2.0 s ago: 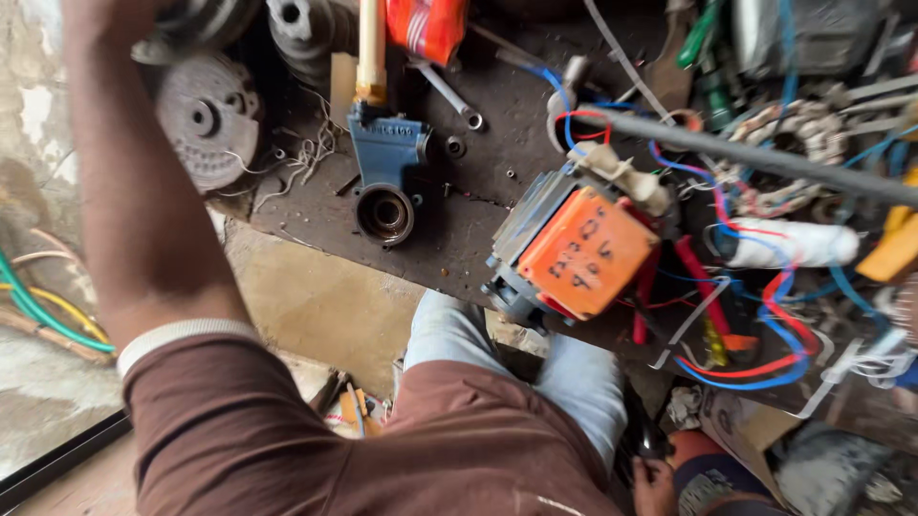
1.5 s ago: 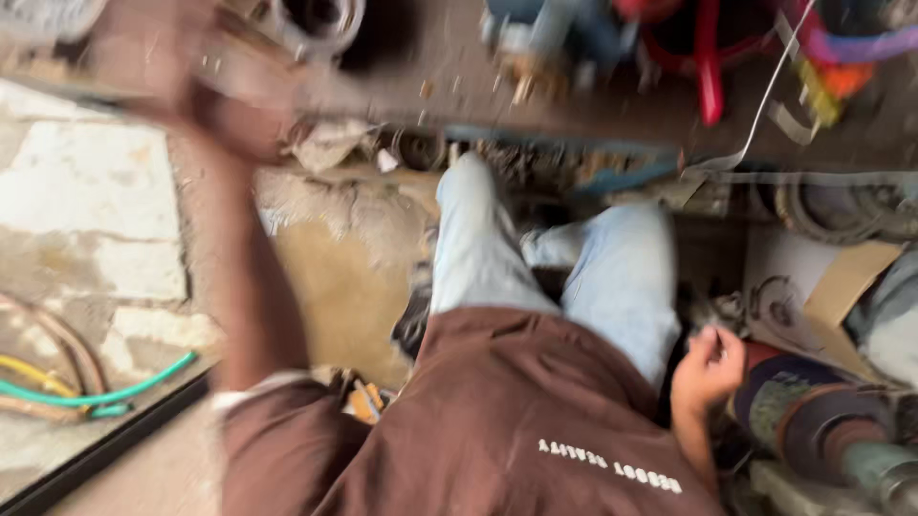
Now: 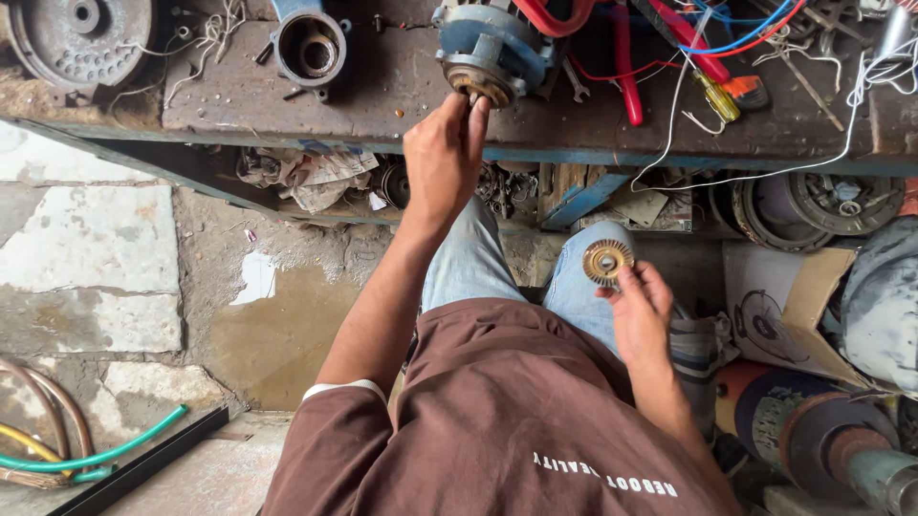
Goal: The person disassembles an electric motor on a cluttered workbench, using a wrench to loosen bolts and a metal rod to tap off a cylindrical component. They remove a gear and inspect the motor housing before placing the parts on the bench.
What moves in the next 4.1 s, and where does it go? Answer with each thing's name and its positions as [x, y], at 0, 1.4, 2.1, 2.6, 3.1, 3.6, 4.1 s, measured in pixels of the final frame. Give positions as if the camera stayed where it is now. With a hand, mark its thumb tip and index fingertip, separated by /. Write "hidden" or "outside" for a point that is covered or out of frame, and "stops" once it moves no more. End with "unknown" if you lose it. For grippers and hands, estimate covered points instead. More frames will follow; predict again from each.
blue electric motor with orange terminal box: [495, 40] [500, 56] [517, 66] [511, 51] stops
brass gear-like impeller: [608, 262] [567, 275] [537, 258] [552, 270] [531, 245] [547, 227] [558, 190]
left hand: [484, 105]/[471, 126] [528, 118]/[450, 51] [537, 153]/[501, 95] [419, 12]/[399, 12] [432, 13]/[416, 14] [435, 16]/[413, 32] [424, 17]/[404, 41]
right hand: [626, 271]/[620, 269] [585, 276]/[579, 276] [556, 264]/[552, 265] [571, 272]/[564, 271] [548, 248]/[542, 248] [565, 235]/[559, 229] [587, 198]/[581, 191]

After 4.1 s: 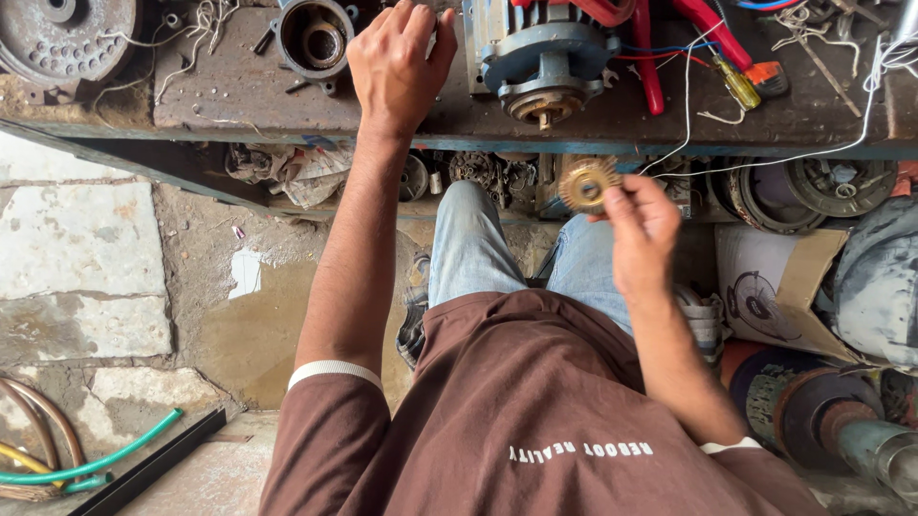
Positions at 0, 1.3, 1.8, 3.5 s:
blue electric motor with orange terminal box: [545, 52] [545, 52] [545, 52] outside
brass gear-like impeller: [588, 186] [434, 89] [434, 89] hidden
left hand: [444, 5]/[423, 31] [418, 82]/[396, 84] [531, 128]/[500, 94] outside
right hand: [609, 192]/[602, 184] [585, 261]/[574, 255] [581, 204]/[583, 183] outside

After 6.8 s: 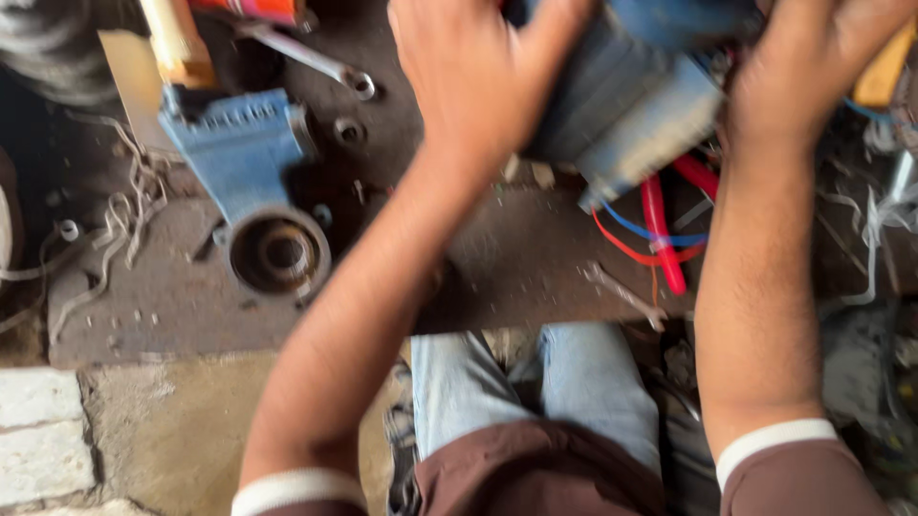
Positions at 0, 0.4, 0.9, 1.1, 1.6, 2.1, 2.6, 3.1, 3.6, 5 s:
blue electric motor with orange terminal box: [638, 86] [638, 47] [603, 64] [597, 68] [609, 88] [609, 88] [609, 88] [609, 88] [609, 88] [584, 79]
left hand: [589, 1]/outside outside outside outside outside outside outside outside outside outside
right hand: outside outside [733, 56]/outside [709, 79]/[725, 3] [837, 45]/outside outside [752, 189]/[771, 18] [829, 99]/[743, 16] [889, 101]/outside [737, 74]/[656, 31]

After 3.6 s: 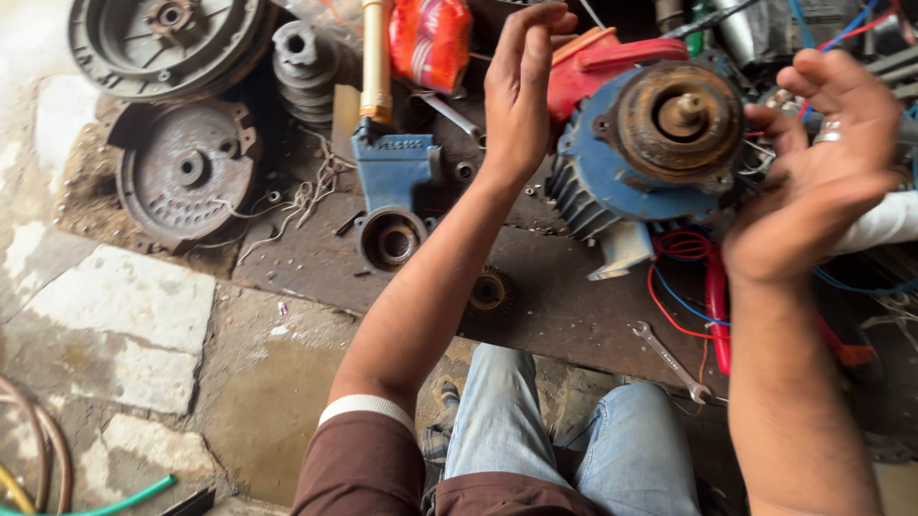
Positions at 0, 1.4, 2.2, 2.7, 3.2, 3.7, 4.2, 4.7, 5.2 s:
blue electric motor with orange terminal box: [645, 151] [648, 155] [632, 175] [639, 158] [644, 156] [644, 160] [638, 178] [628, 156] [614, 158]
left hand: [547, 35]/[566, 18] [587, 20]/[602, 35] [594, 25]/[614, 45] [595, 28]/[621, 26] [592, 24]/[627, 12] [592, 24]/[631, 12] [581, 51]/[608, 36] [572, 44]/[602, 33] [566, 50]/[590, 39]
right hand: [850, 197]/[814, 80] [781, 180]/[732, 142] [738, 249]/[694, 135] [787, 217]/[710, 141] [798, 223]/[708, 150] [793, 221]/[709, 136] [834, 254]/[768, 101] [854, 114]/[767, 107] [841, 128]/[760, 113]

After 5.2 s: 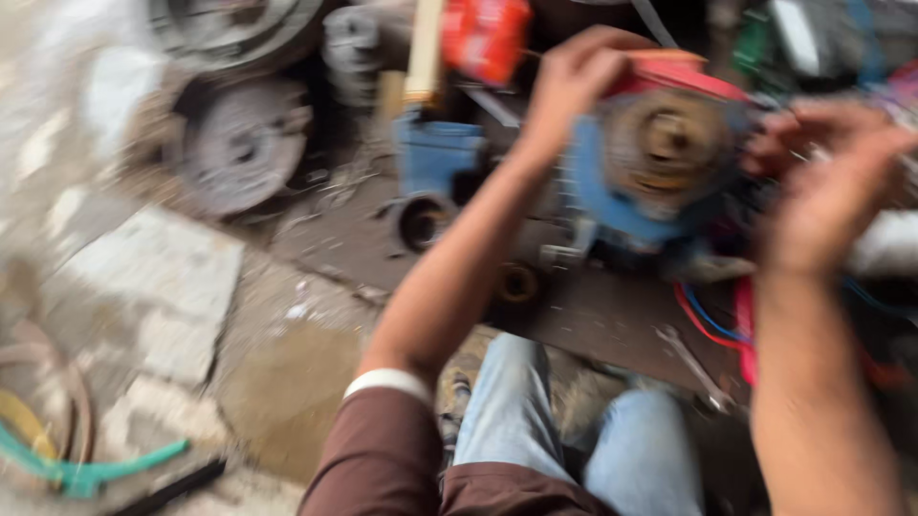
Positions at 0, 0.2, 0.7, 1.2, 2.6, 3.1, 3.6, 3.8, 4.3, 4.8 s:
blue electric motor with orange terminal box: [653, 165] [608, 174] [589, 165] [601, 156] [655, 207] [662, 201] [655, 199] [651, 197] [637, 178] [638, 184]
left hand: [613, 55]/[637, 46] [598, 66]/[617, 63] [586, 31]/[590, 55] [599, 11]/[608, 40] [653, 92]/[669, 78] [653, 96]/[670, 77] [650, 93]/[670, 72] [648, 87]/[672, 64] [639, 72]/[663, 60] [636, 72]/[659, 62]
right hand: [889, 149]/[804, 129] [882, 133]/[838, 123] outside/[875, 117] [871, 131]/[808, 168] [700, 185]/[672, 156] [717, 189]/[700, 179] [835, 191]/[759, 130] [888, 181]/[784, 124] [903, 115]/[808, 128] [872, 118]/[789, 139]

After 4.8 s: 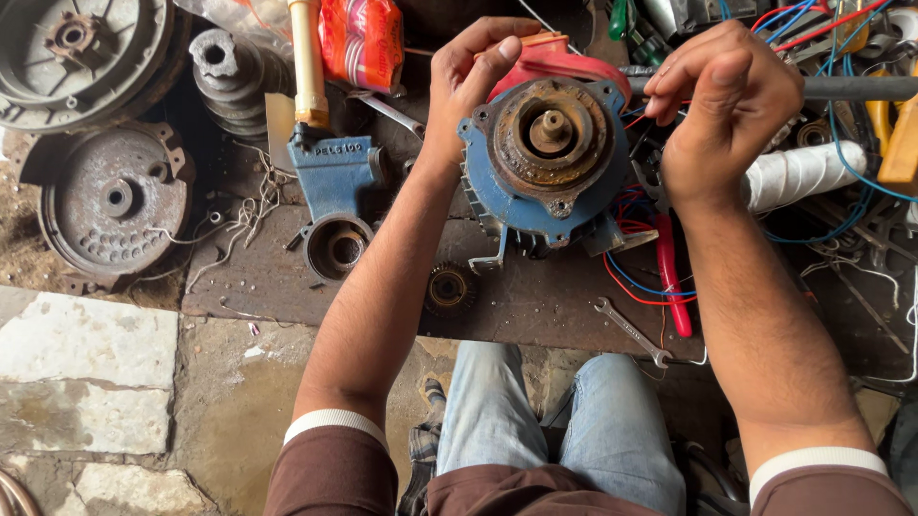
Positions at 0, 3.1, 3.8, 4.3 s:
blue electric motor with orange terminal box: [548, 158] [513, 135] [408, 250] [408, 250]
left hand: [513, 48]/[537, 32] [442, 15]/[442, 65] [430, 382]/[399, 413] [307, 319]/[308, 350]
right hand: [734, 69]/[671, 95] [726, 33]/[729, 86] [643, 464]/[673, 487] [674, 435]/[685, 442]

